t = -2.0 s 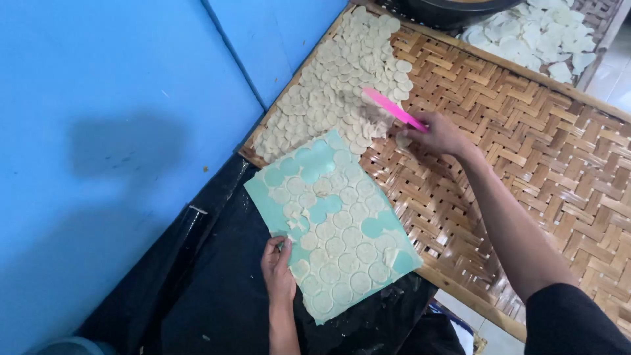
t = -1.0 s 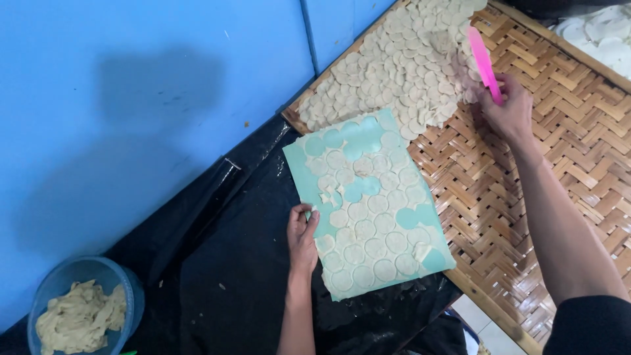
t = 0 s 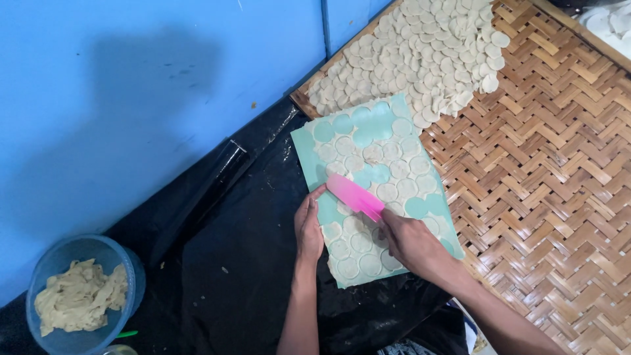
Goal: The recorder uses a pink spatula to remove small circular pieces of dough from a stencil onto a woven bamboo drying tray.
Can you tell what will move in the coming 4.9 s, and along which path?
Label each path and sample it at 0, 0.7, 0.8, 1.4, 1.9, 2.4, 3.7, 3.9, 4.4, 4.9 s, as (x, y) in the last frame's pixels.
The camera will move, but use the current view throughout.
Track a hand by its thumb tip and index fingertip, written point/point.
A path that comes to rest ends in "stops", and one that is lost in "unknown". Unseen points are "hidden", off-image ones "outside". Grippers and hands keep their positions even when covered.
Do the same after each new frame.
pink spatula: (359, 199) (366, 192) (362, 202) (337, 224) (340, 225) (350, 208) (357, 196) (358, 189) (360, 190) (376, 176)
left hand: (311, 198)/(327, 185) (309, 199)/(303, 175) (308, 200)/(304, 175) (302, 209)/(317, 180) (304, 208)/(321, 183) (313, 207)/(326, 180) (336, 197)/(313, 183) (335, 198)/(313, 183) (336, 198)/(313, 184) (326, 196)/(317, 182)
right hand: (384, 227)/(383, 225) (390, 225)/(394, 219) (387, 229)/(386, 219) (368, 249)/(365, 242) (367, 249)/(361, 242) (373, 235)/(373, 238) (394, 214)/(384, 197) (391, 205)/(383, 190) (394, 202)/(383, 186) (409, 203)/(403, 188)

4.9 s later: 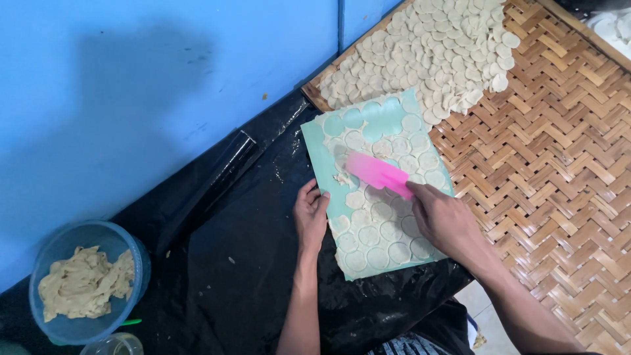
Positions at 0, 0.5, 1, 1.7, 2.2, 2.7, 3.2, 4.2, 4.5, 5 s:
pink spatula: (381, 175) (404, 152) (397, 158) (397, 139) (386, 142) (409, 144) (396, 147) (503, 127) (542, 100) (539, 92)
mint green stencil sheet: (383, 184) (385, 187) (385, 189) (385, 190) (385, 192) (387, 192) (388, 193) (384, 199) stops
round dough piece: (355, 140) (355, 140) (355, 140) (355, 140) (355, 140) (355, 140) (355, 140) (486, 102) (521, 74) (518, 73)
left hand: (328, 194)/(319, 180) (319, 196)/(322, 178) (319, 200)/(323, 180) (329, 205)/(322, 182) (330, 206)/(323, 181) (330, 207)/(323, 183) (331, 207)/(324, 183) (315, 195)/(329, 185) (310, 191)/(332, 179) (311, 193)/(330, 179)
right hand: (413, 203)/(407, 187) (431, 186)/(431, 173) (424, 186)/(422, 167) (424, 172)/(422, 148) (417, 172)/(409, 151) (432, 173)/(432, 160) (419, 168)/(419, 159) (511, 160)/(515, 153) (544, 130)/(552, 125) (547, 126)/(554, 110)

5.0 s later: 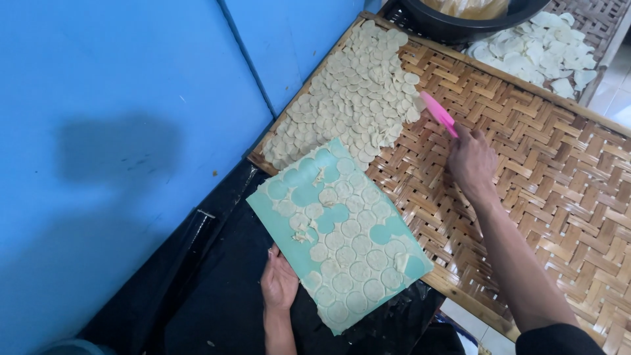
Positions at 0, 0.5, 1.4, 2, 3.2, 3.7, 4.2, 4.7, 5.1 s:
pink spatula: (440, 114) (344, 198) (312, 201) (321, 203) (329, 191) (322, 203) (320, 207) stops
right hand: (455, 140)/(456, 126) (378, 218)/(371, 202) (347, 219)/(333, 203) (349, 221)/(343, 206) (356, 213)/(356, 197) (351, 219)/(348, 206) (347, 221)/(344, 209) (344, 224)/(340, 212) (350, 226)/(345, 213)

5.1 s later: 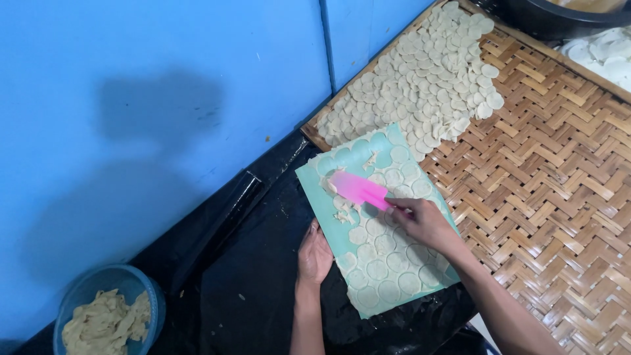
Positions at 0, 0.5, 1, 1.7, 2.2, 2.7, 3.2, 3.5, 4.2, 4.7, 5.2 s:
pink spatula: (363, 191) (369, 189) (442, 137) (527, 104) (479, 122) (403, 194) (405, 199) (393, 205) (393, 209) (405, 217) (409, 212)
round dough piece: (332, 184) (341, 178) (417, 117) (497, 86) hidden hidden hidden hidden hidden hidden hidden
right hand: (392, 213)/(388, 199) (405, 213)/(394, 203) (463, 175)/(453, 164) (536, 130)/(538, 124) (497, 157)/(499, 142) (430, 222)/(429, 206) (439, 229)/(434, 214) (429, 231)/(418, 213) (432, 233)/(420, 216) (456, 240)/(433, 222) (454, 236)/(439, 220)

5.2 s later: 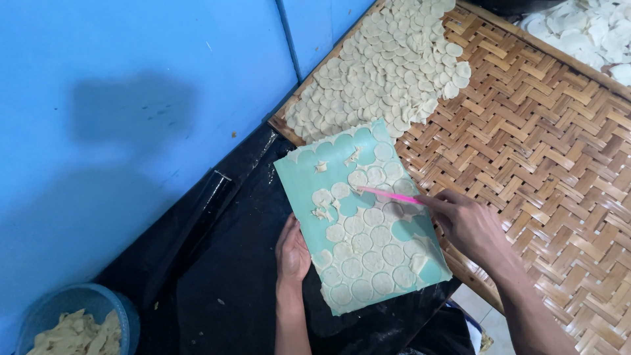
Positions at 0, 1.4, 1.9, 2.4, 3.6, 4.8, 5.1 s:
pink spatula: (389, 195) (394, 187) (378, 187) (370, 190) (497, 67) (402, 183) (394, 187)
round dough piece: (340, 190) (340, 190) (340, 190) (337, 186) (471, 49) hidden hidden
right hand: (435, 215)/(419, 200) (435, 212)/(427, 195) (410, 207)/(404, 195) (403, 212)/(396, 199) (507, 88)/(515, 86) (428, 209)/(428, 194) (423, 212)/(420, 200)

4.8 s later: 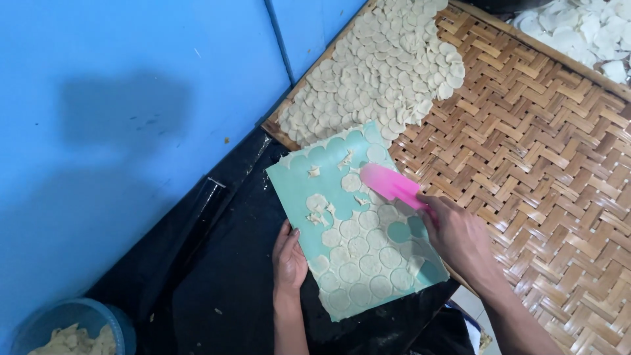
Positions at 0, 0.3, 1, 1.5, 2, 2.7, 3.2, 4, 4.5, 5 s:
pink spatula: (394, 186) (386, 190) (429, 140) (481, 57) (476, 42) (345, 203) (345, 213) (353, 221) (344, 209) (341, 229)
round dough piece: (351, 182) (351, 184) (406, 120) (460, 38) hidden hidden hidden hidden hidden hidden
right hand: (419, 212)/(420, 197) (415, 215)/(412, 202) (448, 176)/(446, 168) (494, 84)/(497, 79) (486, 69)/(491, 62) (381, 221)/(374, 208) (393, 232)/(371, 214) (401, 235)/(381, 219) (386, 225)/(374, 211) (400, 240)/(370, 226)

